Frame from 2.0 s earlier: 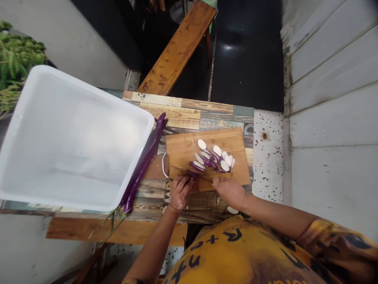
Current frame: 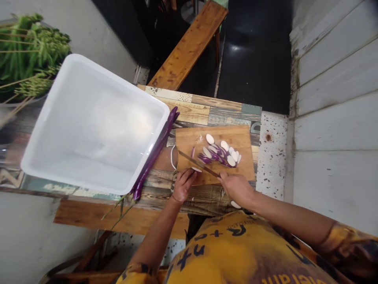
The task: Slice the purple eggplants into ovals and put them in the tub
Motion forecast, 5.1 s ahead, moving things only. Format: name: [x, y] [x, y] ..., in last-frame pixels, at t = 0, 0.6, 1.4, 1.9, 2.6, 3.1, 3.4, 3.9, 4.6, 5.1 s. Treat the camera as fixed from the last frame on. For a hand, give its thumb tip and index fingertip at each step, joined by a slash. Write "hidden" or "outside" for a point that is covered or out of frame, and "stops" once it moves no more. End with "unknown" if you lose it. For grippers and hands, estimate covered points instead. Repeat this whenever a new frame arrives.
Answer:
cleaver with wooden handle: [200, 164] [202, 172] [187, 151] [228, 133] [228, 131] [230, 133] [230, 133] [230, 133] [229, 132] [241, 139]
short eggplant stem end: [194, 170] [193, 171] [196, 171] [189, 168] [166, 179] [226, 188] [273, 198] hidden hidden hidden
single oval eggplant slice: [235, 204] [235, 204] [235, 204] [235, 204] [235, 204] [235, 204] [235, 204] [240, 206] [214, 180] hidden
left hand: [192, 180]/[197, 174] [192, 180]/[197, 174] [193, 177]/[196, 170] [194, 170]/[193, 165] [166, 181]/[168, 173] [239, 194]/[228, 186] [228, 207]/[222, 203] [239, 209]/[240, 202] [217, 185]/[215, 180] [195, 166]/[194, 162]
right hand: [219, 178]/[223, 179] [221, 186]/[224, 188] [203, 165]/[206, 165] [241, 147]/[242, 148] [238, 145]/[238, 137] [228, 201]/[227, 201] [271, 204]/[268, 207] [270, 185]/[266, 176] [252, 162]/[250, 152] [255, 160]/[256, 150]

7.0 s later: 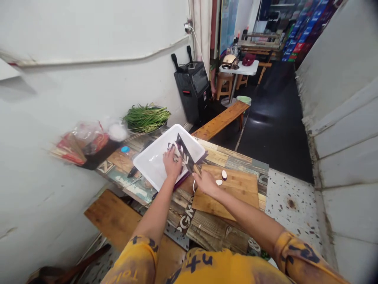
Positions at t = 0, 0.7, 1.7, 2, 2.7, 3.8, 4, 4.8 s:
cleaver with wooden handle: [187, 155] [235, 171] [214, 167] [237, 192] [244, 196] [251, 200] [252, 200] [247, 209]
long purple eggplant: [184, 177] [184, 177] [184, 177] [180, 184] [201, 194] [203, 192] [203, 195] [202, 203]
left hand: [180, 156]/[176, 148] [212, 190]/[214, 181] [183, 164]/[183, 157] [194, 178]/[195, 169] [208, 196]/[217, 190] [224, 195]/[229, 189] [224, 200]/[230, 194] [232, 207]/[233, 206]
right hand: [194, 173]/[198, 178] [241, 194]/[242, 202] [228, 195]/[227, 197] [246, 214]/[250, 224] [249, 207]/[251, 212] [266, 217]/[264, 216] [266, 217]/[264, 214] [277, 234]/[269, 231]

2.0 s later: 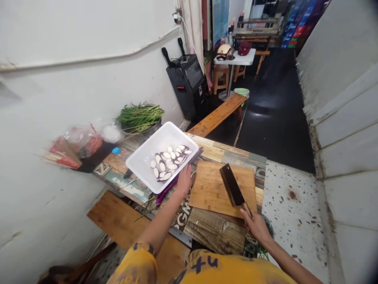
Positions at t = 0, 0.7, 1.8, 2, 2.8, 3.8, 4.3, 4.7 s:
cleaver with wooden handle: [233, 187] [239, 191] [247, 194] [248, 195] [242, 204] [241, 204] [235, 195] [236, 201]
long purple eggplant: [175, 182] [197, 191] [198, 189] [198, 192] [197, 200] [196, 200] [197, 200] [193, 200]
left hand: [189, 175]/[190, 166] [204, 192]/[213, 186] [220, 191]/[225, 185] [221, 196]/[226, 190] [228, 202]/[230, 201] [227, 202]/[230, 202] [227, 202]/[232, 200] [223, 204]/[225, 203]
right hand: [242, 209]/[245, 219] [245, 202]/[247, 207] [262, 211]/[261, 210] [263, 211]/[261, 208] [273, 228]/[265, 225] [271, 225]/[266, 224] [251, 208]/[252, 211] [264, 217]/[258, 216]

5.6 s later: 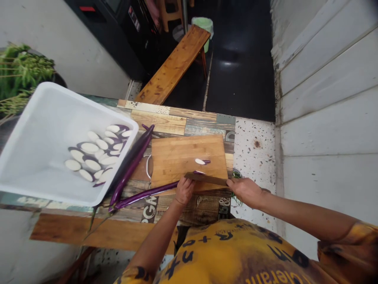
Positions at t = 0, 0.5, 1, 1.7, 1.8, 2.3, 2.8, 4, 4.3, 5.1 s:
cleaver with wooden handle: [207, 179] [204, 178] [202, 177] [204, 179] [204, 179] [202, 169] [204, 179] [210, 175] [213, 174] [209, 173]
long purple eggplant: [156, 190] [157, 190] [156, 191] [154, 191] [154, 190] [154, 190] [153, 190] [167, 181] stops
right hand: [237, 188]/[231, 188] [230, 185]/[225, 185] [231, 186]/[226, 186] [234, 182]/[229, 184] [236, 182]/[230, 183] [217, 178]/[220, 179] [230, 183]/[226, 183] [242, 179]/[237, 181] [243, 177]/[238, 180] [233, 178]/[231, 178]

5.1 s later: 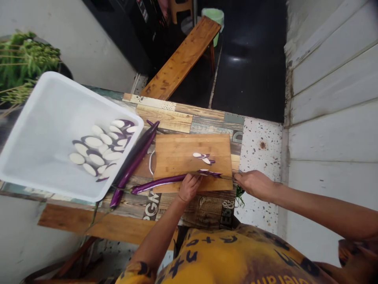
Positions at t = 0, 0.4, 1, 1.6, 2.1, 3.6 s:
cleaver with wooden handle: [214, 174] [205, 174] [194, 163] [189, 171] [197, 164] [187, 167]
long purple eggplant: [169, 180] [167, 180] [164, 182] [162, 183] [174, 174] [167, 177]
right hand: [239, 181]/[238, 182] [225, 181]/[228, 182] [212, 174]/[215, 173] [210, 179]/[214, 178] [217, 172]/[219, 172] [206, 176]/[209, 175]

